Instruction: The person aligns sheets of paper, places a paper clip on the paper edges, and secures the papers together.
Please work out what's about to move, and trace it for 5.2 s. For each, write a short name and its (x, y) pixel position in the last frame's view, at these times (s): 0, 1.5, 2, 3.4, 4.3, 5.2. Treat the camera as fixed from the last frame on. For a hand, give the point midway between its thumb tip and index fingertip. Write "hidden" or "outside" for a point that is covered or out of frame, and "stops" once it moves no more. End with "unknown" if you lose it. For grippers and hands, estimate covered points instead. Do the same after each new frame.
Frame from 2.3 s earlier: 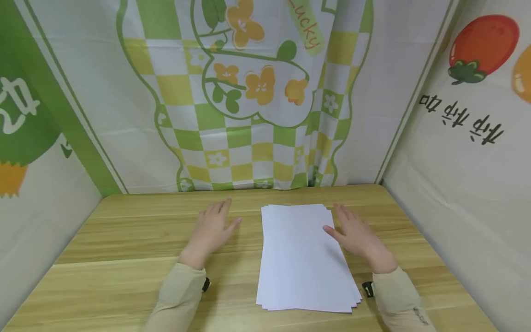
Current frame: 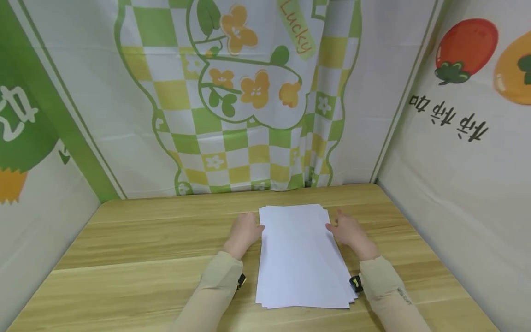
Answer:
left hand: (252, 227) (259, 232) (260, 232) (262, 233) (263, 230) (260, 227)

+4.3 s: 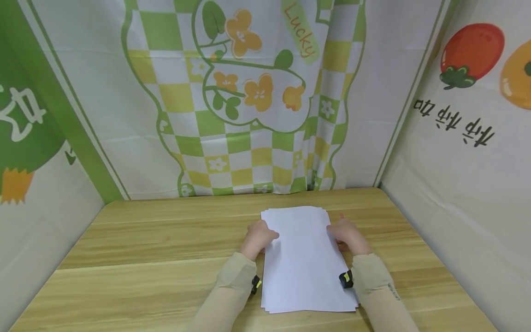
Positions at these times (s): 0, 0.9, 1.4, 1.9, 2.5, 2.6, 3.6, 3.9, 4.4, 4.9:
left hand: (265, 233) (262, 229) (262, 231) (262, 230) (262, 228) (262, 228) (262, 221) stops

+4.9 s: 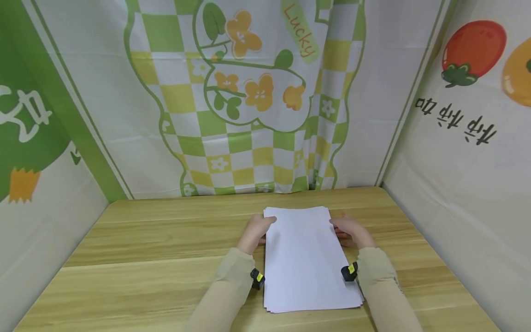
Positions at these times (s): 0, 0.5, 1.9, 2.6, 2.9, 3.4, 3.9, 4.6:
left hand: (263, 217) (263, 218) (264, 226) stops
right hand: (328, 216) (328, 216) (324, 223) (324, 228) (324, 228) (324, 226) (324, 222) (324, 219)

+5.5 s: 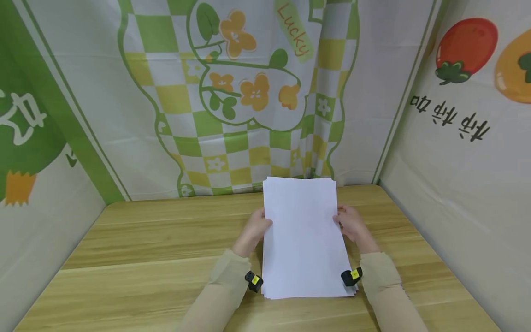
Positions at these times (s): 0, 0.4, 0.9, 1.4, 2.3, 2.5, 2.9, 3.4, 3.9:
stack of white paper sheets: (304, 237) (305, 234) (306, 229) (307, 224) (307, 217) (307, 215) (308, 210) stops
left hand: (265, 216) (265, 212) (266, 207) (267, 204) (268, 198) (268, 196) (269, 193) stops
right hand: (325, 211) (327, 207) (329, 203) (331, 198) (334, 194) (335, 192) stops

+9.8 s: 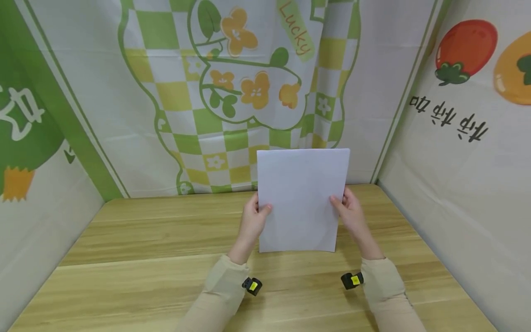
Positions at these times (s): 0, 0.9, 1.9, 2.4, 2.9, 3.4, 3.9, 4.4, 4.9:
left hand: (263, 197) (262, 204) (262, 209) (261, 207) (259, 198) (260, 199) (260, 203) (262, 214) (260, 212)
right hand: (323, 190) (322, 199) (317, 203) (318, 202) (321, 195) (321, 193) (321, 197) (318, 211) (314, 207)

